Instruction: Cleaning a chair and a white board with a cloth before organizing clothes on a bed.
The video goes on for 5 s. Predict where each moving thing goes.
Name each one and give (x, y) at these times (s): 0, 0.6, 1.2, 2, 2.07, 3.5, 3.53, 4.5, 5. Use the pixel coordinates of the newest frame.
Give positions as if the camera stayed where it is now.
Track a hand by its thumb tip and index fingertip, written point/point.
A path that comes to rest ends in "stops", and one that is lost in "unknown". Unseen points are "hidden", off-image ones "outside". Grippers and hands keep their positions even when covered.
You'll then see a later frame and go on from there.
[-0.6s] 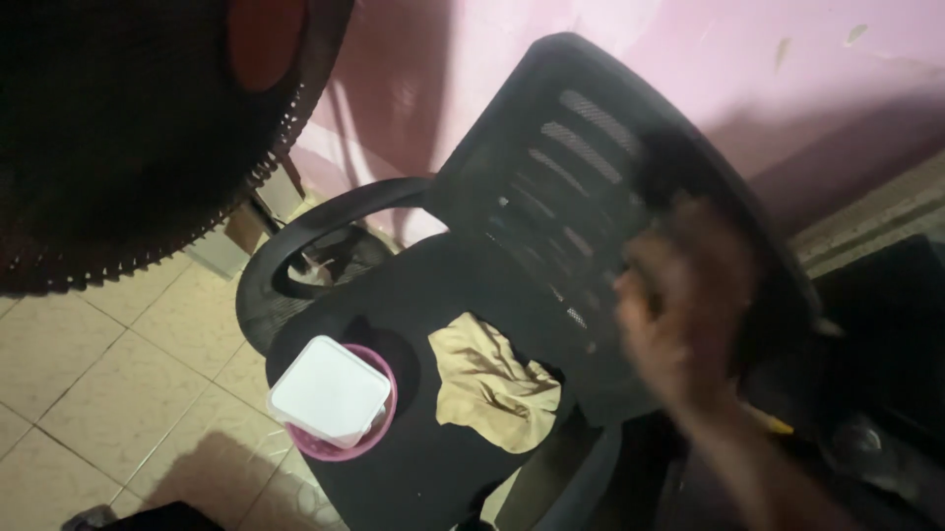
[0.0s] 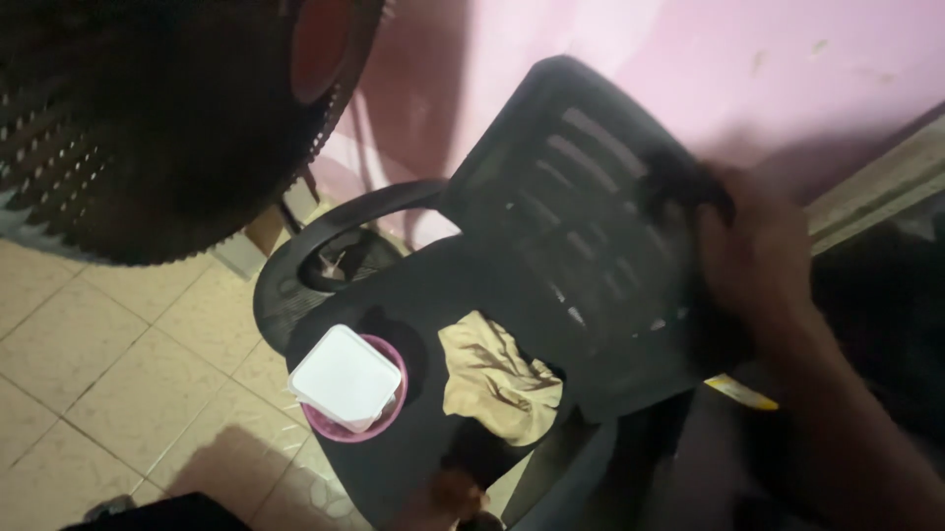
black office chair: (524, 295) (556, 354) (563, 311) (547, 305) (548, 300) (556, 384) (564, 394) outside hidden
left hand: (468, 527)/(477, 513) (649, 238)/(658, 187) (644, 197)/(619, 201) (530, 187)/(513, 203) (535, 186)/(515, 208) (570, 246)/(528, 257) (578, 249)/(536, 260) outside outside
right hand: (703, 205)/(702, 163) (672, 305)/(680, 239) (651, 333)/(669, 263) (544, 271)/(543, 256) (542, 267)/(538, 251) (609, 298)/(611, 292) (617, 305)/(618, 296) outside outside

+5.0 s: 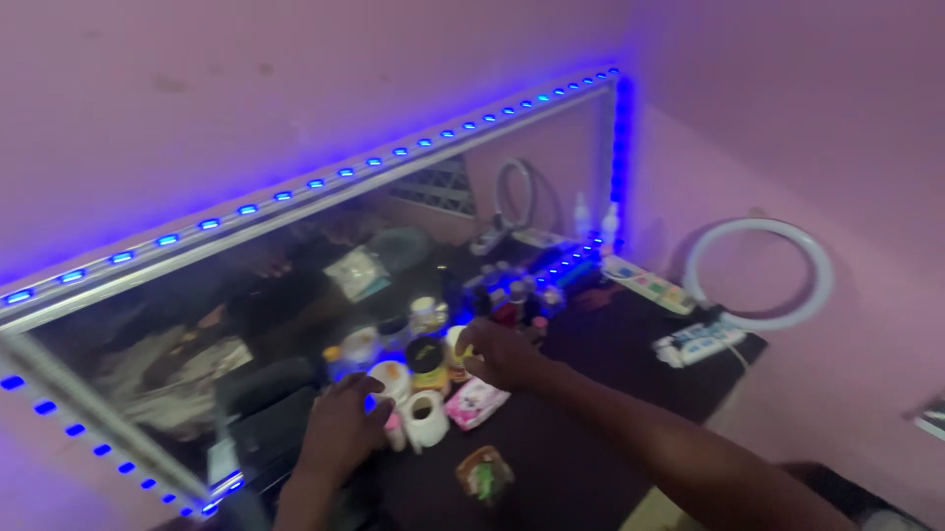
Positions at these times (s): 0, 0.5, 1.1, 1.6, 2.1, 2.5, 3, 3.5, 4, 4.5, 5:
left hand: (387, 406)/(380, 393) (511, 386)/(502, 372) (656, 366)/(643, 355) (676, 365)/(667, 360) (652, 355)/(640, 353) (654, 347)/(642, 343) (656, 346)/(644, 342) (649, 348)/(638, 344) (648, 356)/(633, 350) (623, 369)/(610, 360) (570, 384)/(557, 377)
right hand: (466, 366)/(463, 352) (583, 347)/(583, 341) (713, 332)/(710, 326) (714, 323)/(714, 318) (711, 328)/(707, 327) (686, 317)/(686, 321) (683, 323)/(679, 323) (682, 312)/(682, 317) (710, 322)/(708, 326) (705, 331)/(699, 326) (643, 332)/(635, 317)

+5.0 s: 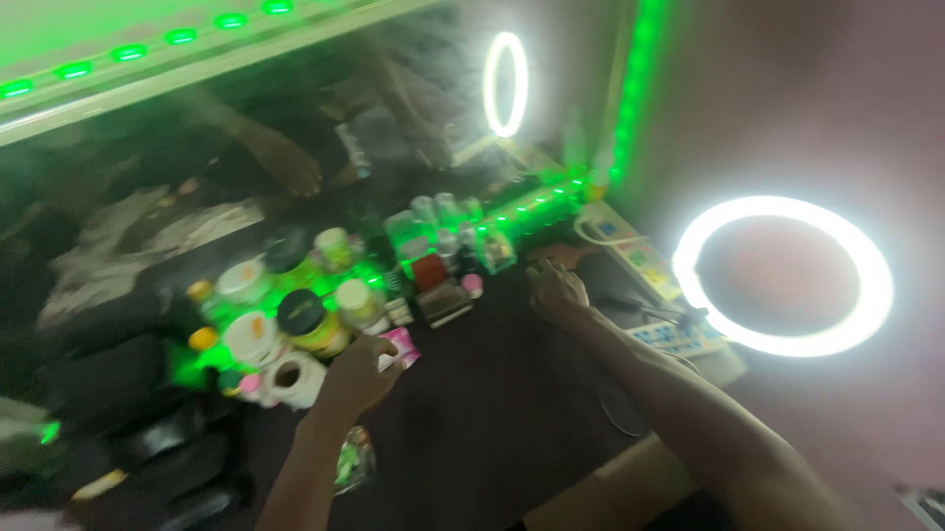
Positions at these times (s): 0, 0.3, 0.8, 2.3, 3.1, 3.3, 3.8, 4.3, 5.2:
left hand: (400, 366)/(391, 352) (314, 390)/(306, 384) (106, 509)/(89, 502) outside outside outside outside outside outside
right hand: (534, 297)/(530, 276) (431, 300)/(421, 281) (197, 408)/(180, 388) outside outside outside outside outside outside

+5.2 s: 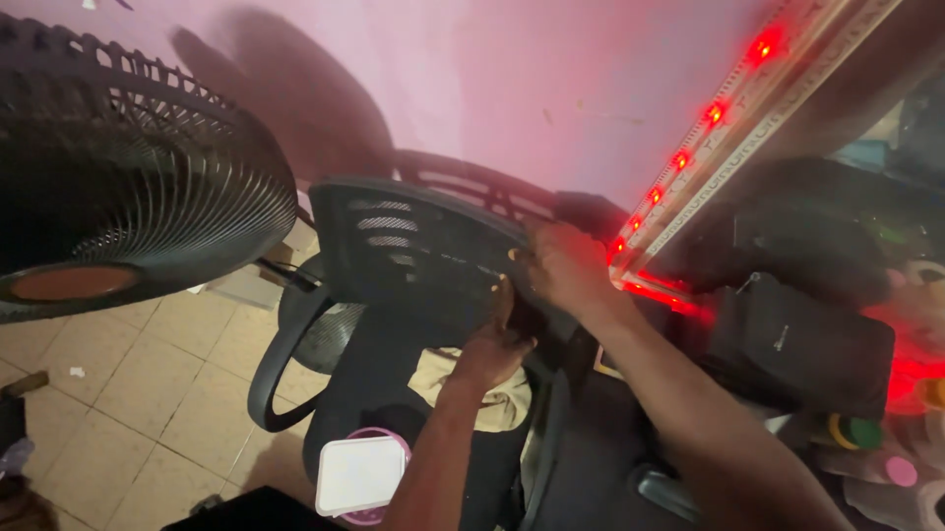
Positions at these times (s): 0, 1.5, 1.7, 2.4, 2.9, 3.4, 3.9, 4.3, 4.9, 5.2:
beige cloth: (484, 395) (484, 395) (492, 369) (454, 426) (295, 518) outside outside outside outside outside
black office chair: (436, 324) (463, 332) stops
left hand: (533, 343)/(498, 276) (470, 353)/(457, 297) (441, 367)/(440, 315) (382, 425)/(371, 378) (272, 489)/(212, 424) outside outside outside outside outside
right hand: (515, 257)/(526, 236) (477, 339)/(480, 319) (478, 378)/(475, 346) (452, 420)/(460, 395) (245, 498)/(274, 447) (107, 516)/(118, 488) outside outside outside outside

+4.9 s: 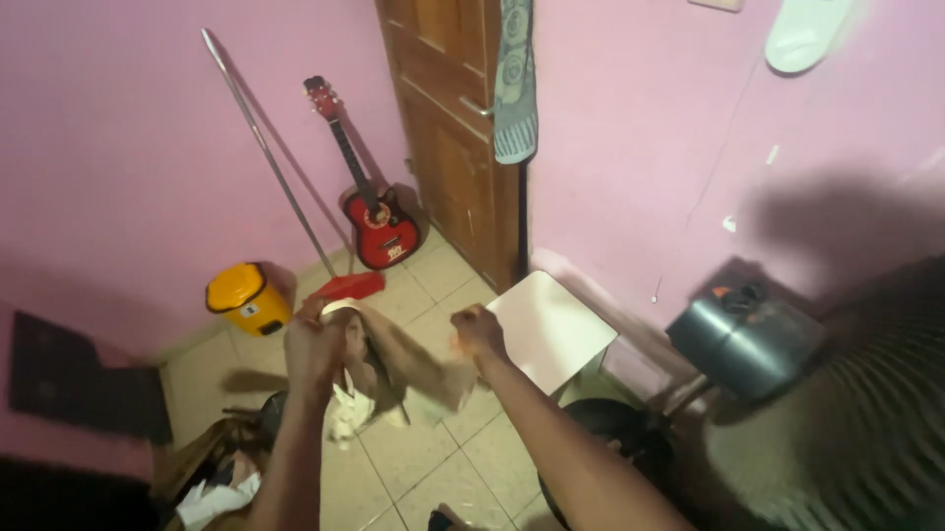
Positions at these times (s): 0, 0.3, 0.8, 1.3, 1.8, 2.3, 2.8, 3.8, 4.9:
beige cloth: (387, 369) (387, 317) (350, 262) (353, 191) (389, 219) (481, 179) (522, 163) (459, 272) (554, 374)
left hand: (345, 309)/(345, 306) (368, 248)/(369, 243) (357, 248)/(368, 246) (325, 237)/(336, 239) (385, 232)/(391, 206) (474, 186)/(479, 197) (539, 155)/(539, 163) (487, 262)/(487, 270) (531, 350)/(557, 353)
right hand: (452, 316)/(456, 319) (401, 291)/(394, 336) (373, 235)/(366, 252) (371, 166)/(361, 177) (396, 160)/(392, 163) (526, 142)/(531, 142) (535, 171)/(544, 177) (477, 286)/(475, 299) (537, 351)/(555, 372)

